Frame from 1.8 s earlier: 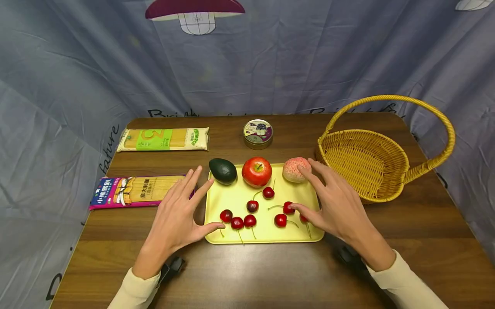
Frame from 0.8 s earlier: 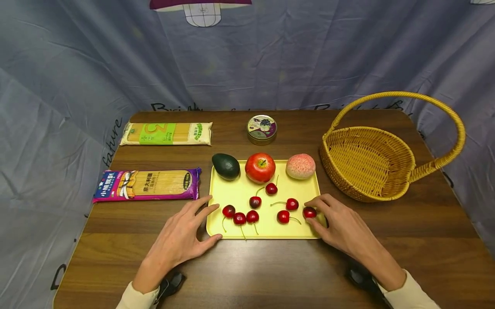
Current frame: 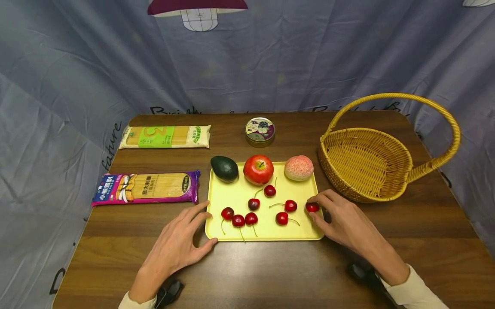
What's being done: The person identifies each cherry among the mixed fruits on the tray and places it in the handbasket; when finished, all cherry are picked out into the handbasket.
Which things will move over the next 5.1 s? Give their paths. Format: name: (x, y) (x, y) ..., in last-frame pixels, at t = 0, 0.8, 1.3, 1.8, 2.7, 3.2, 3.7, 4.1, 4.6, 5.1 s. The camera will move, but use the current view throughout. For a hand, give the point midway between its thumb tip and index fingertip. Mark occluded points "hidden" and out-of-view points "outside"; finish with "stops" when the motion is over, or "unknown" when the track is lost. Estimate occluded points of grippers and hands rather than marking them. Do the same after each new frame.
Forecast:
red cherry: (312, 207) (339, 165) (342, 157) (338, 157) (334, 156) stops
right hand: (316, 211) (346, 167) (349, 158) (344, 156) (340, 156) (341, 152) (324, 161) (308, 182) (296, 201) (292, 206)

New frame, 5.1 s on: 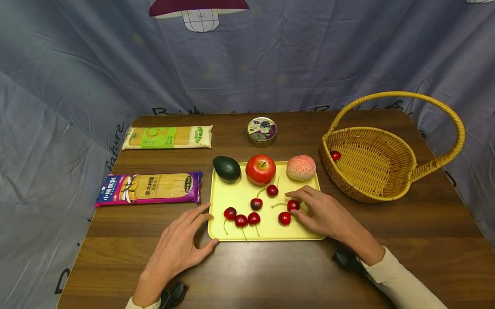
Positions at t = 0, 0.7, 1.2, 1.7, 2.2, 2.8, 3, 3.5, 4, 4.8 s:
red cherry: (293, 205) (298, 201) (311, 189) (335, 173) (350, 163) (352, 159) (353, 157) stops
right hand: (294, 206) (300, 206) (315, 194) (339, 176) (356, 164) (358, 159) (358, 158) (356, 157) (359, 155) (344, 166)

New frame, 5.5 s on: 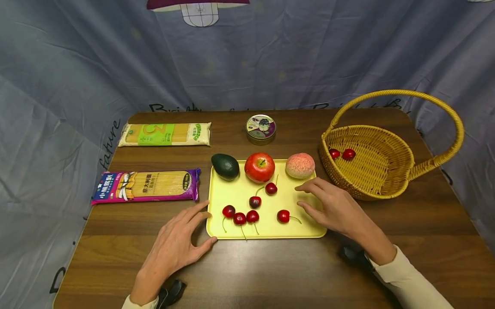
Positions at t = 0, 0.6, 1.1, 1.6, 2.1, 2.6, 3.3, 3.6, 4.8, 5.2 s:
red cherry: (283, 216) (283, 216) (283, 220) (293, 207) (319, 182) (344, 168) (349, 162) stops
right hand: (304, 200) (288, 217) (286, 225) (294, 212) (322, 187) (348, 172) (353, 163) (350, 162) (346, 157) (324, 172)

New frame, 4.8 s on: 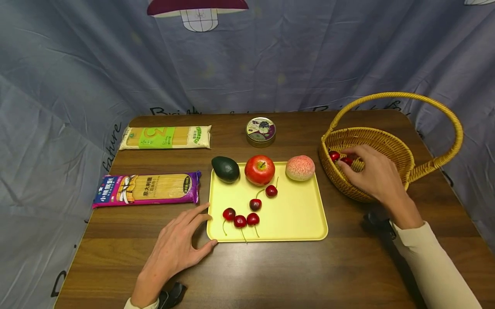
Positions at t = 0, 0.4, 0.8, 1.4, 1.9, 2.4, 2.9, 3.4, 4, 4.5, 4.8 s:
red cherry: (271, 191) (271, 191) (271, 191) (271, 191) (270, 195) (278, 200) (291, 192) (314, 176) (338, 165) (349, 162) (354, 161)
right hand: (346, 159) (324, 175) (303, 191) (280, 198) (276, 201) (282, 205) (293, 199) (318, 182) (343, 169) (357, 163) (359, 162)

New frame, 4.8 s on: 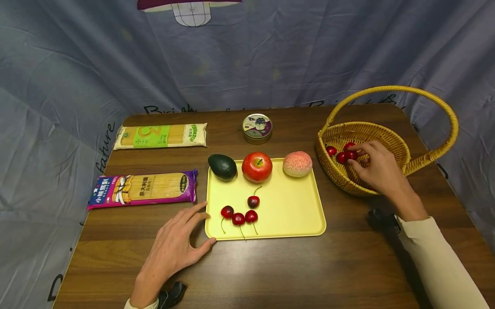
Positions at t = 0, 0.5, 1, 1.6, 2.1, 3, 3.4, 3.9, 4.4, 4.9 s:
dark red cherry: (254, 202) (254, 202) (254, 202) (254, 202) (254, 202) (254, 202) (254, 202) (253, 202) (256, 203) (263, 198)
right hand: (356, 156) (357, 156) (356, 157) (350, 151) (322, 155) (269, 194) (261, 203) (258, 207) (260, 209) (267, 204)

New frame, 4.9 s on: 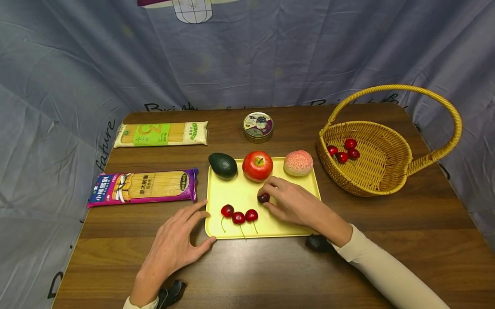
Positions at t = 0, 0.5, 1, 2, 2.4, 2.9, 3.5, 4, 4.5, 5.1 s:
dark red cherry: (264, 197) (278, 184) (295, 173) (335, 157) (350, 154) (354, 154) (354, 158) stops
right hand: (267, 203) (281, 191) (300, 178) (340, 161) (354, 155) (361, 155) (360, 158) (360, 161) (360, 162) (351, 157)

